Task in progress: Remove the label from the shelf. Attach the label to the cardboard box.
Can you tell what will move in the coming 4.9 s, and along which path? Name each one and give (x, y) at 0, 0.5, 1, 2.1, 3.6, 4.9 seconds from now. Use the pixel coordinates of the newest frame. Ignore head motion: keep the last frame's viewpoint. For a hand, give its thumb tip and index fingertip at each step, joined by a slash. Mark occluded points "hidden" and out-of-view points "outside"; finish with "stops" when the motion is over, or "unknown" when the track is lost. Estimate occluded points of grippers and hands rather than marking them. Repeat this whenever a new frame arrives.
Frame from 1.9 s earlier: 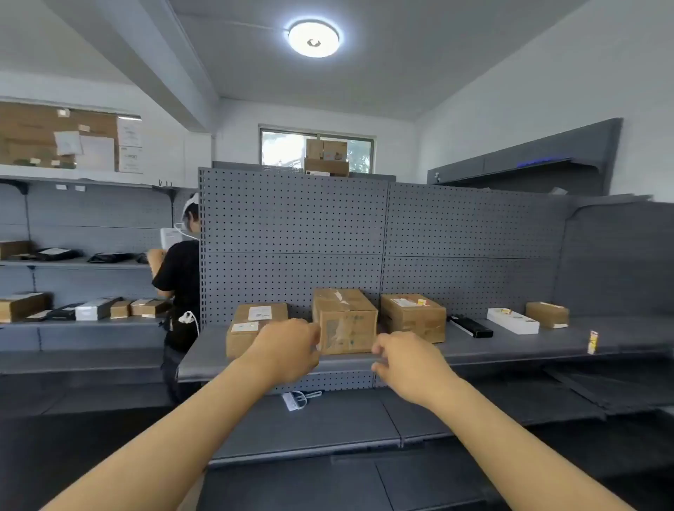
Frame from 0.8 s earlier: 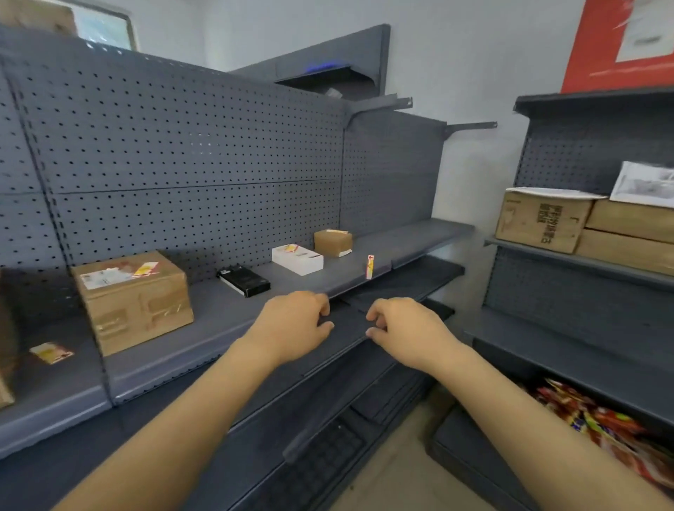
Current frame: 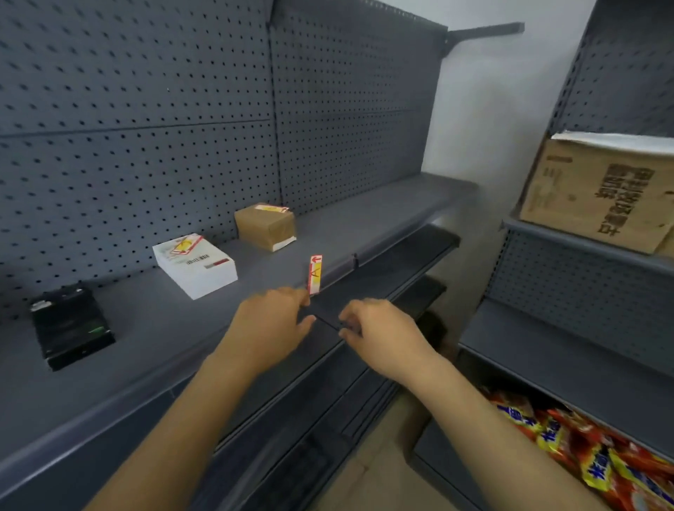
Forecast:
red and yellow label marked A: (315, 274) (315, 274) (315, 274) (174, 344) hidden hidden
left hand: (316, 311)/(309, 300) (307, 265)/(299, 257) (301, 262)/(299, 254) (125, 407)/(101, 403) unknown
right hand: (339, 327)/(340, 312) (328, 263)/(320, 255) (316, 259)/(308, 263) (174, 330)/(169, 332) unknown

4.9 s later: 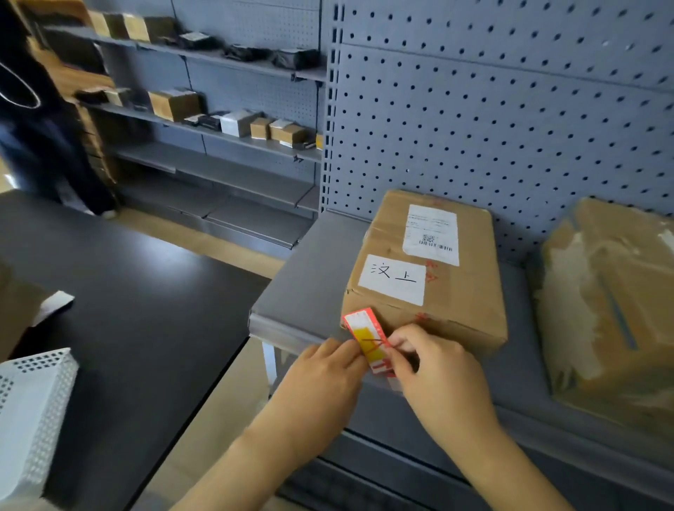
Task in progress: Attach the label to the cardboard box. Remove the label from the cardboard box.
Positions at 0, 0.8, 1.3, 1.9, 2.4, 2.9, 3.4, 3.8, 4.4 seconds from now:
red and yellow label marked A: (369, 339) (358, 335) (370, 350) (416, 385) (390, 362) stops
left hand: (349, 402)/(368, 378) (342, 408)/(357, 387) (345, 406)/(358, 383) (379, 401)/(388, 385) (665, 486)/outside unknown
right hand: (381, 348)/(385, 349) (376, 347)/(374, 345) (386, 364)/(387, 359) (445, 385)/(439, 374) outside unknown

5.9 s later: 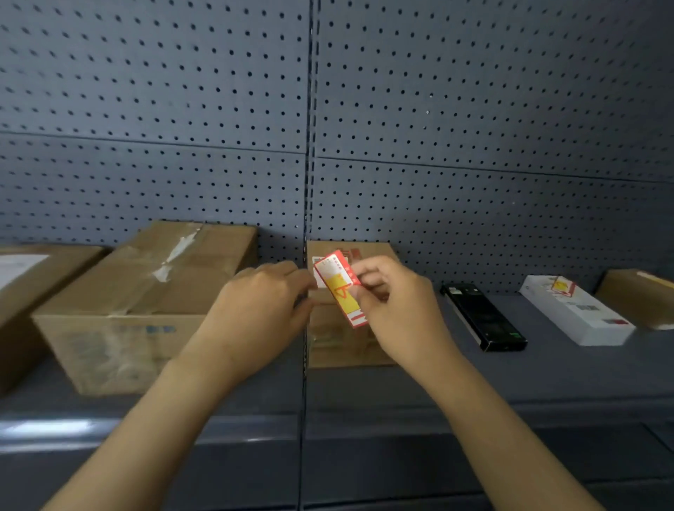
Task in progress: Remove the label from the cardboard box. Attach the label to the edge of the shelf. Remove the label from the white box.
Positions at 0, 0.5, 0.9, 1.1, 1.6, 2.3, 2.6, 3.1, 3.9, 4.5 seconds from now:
red and yellow label marked B: (342, 288) (181, 382) (105, 413) (107, 411) (116, 405) (122, 403) (120, 405) (116, 421) (101, 419) hidden
left hand: (314, 299)/(315, 290) (146, 396)/(154, 382) (71, 479)/(84, 455) (84, 481)/(94, 460) (101, 456)/(124, 434) (88, 474)/(122, 455) (86, 482)/(119, 454) (79, 493)/(112, 463) (216, 434)/(227, 404) (524, 428)/(524, 397)
right hand: (352, 285)/(346, 272) (210, 376)/(193, 369) (133, 404)/(124, 402) (138, 406)/(126, 403) (146, 403)/(136, 397) (151, 399)/(142, 394) (150, 399)/(144, 394) (134, 414)/(128, 409) (251, 425)/(260, 417) (553, 444)/(553, 431)

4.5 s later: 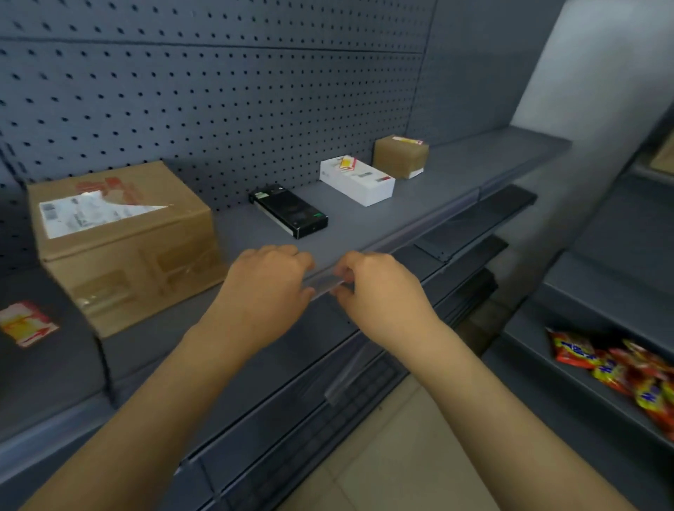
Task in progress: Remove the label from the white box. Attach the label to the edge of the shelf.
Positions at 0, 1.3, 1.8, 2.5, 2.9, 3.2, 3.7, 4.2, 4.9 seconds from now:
red and yellow label marked C: (347, 162) (347, 162) (347, 162) (360, 155) (363, 143) (352, 151) (295, 193) (224, 264) (145, 309)
left hand: (317, 279)/(314, 256) (376, 166)/(370, 160) (347, 156)/(338, 158) (351, 151)/(341, 152) (358, 158)/(349, 160) (346, 158)/(338, 160) (289, 194)/(281, 194) (205, 265)/(196, 264) (120, 330)/(125, 313)
right hand: (338, 281)/(339, 272) (391, 166)/(387, 163) (358, 152)/(357, 152) (359, 154)/(361, 155) (365, 143)/(362, 143) (357, 148)/(353, 152) (301, 187)/(293, 188) (229, 258)/(221, 259) (151, 304)/(149, 307)

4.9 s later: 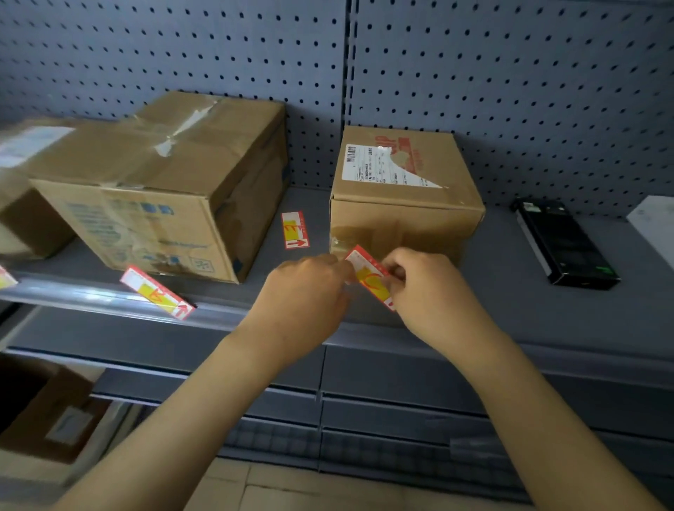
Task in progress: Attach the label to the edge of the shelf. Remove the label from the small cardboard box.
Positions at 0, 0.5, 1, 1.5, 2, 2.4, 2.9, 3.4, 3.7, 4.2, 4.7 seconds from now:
red and yellow label marked C: (372, 277) (383, 288) (393, 295) (390, 317) (386, 325) (385, 332) (396, 333) (407, 335) stops
left hand: (347, 284)/(356, 270) (364, 311)/(371, 311) (358, 324)/(371, 320) (355, 331)/(372, 328) (365, 319)/(375, 316) (362, 299)/(369, 303) (460, 303)/(466, 275) outside outside outside outside
right hand: (378, 275)/(375, 276) (397, 290)/(390, 286) (407, 297)/(400, 290) (401, 318)/(395, 313) (403, 321)/(392, 314) (402, 323)/(389, 315) (493, 328)/(491, 300) outside outside outside outside

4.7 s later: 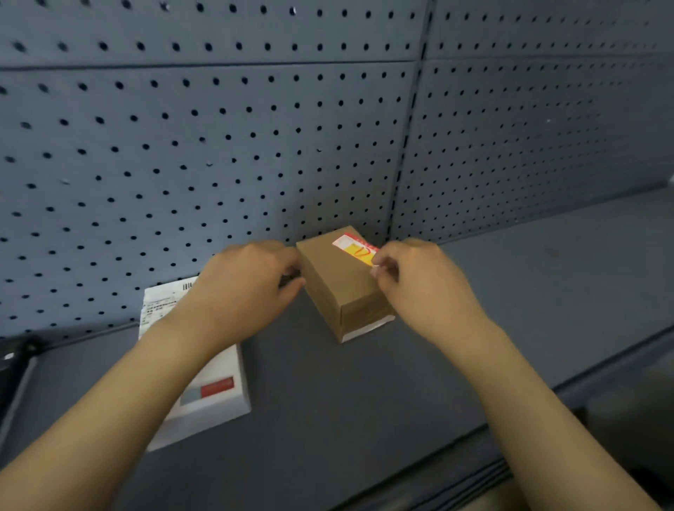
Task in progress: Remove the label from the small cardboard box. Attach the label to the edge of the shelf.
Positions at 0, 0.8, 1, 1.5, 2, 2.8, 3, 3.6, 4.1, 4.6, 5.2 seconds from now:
red and yellow label marked D: (359, 251) (360, 247) (351, 253) (258, 383) outside outside outside outside hidden hidden hidden
left hand: (307, 274)/(304, 267) (311, 245)/(309, 237) (300, 257)/(301, 243) (192, 400)/(202, 358) outside outside outside outside outside unknown
right hand: (375, 264)/(374, 261) (365, 240)/(369, 237) (361, 247)/(357, 247) (271, 379)/(270, 377) outside outside outside outside outside unknown

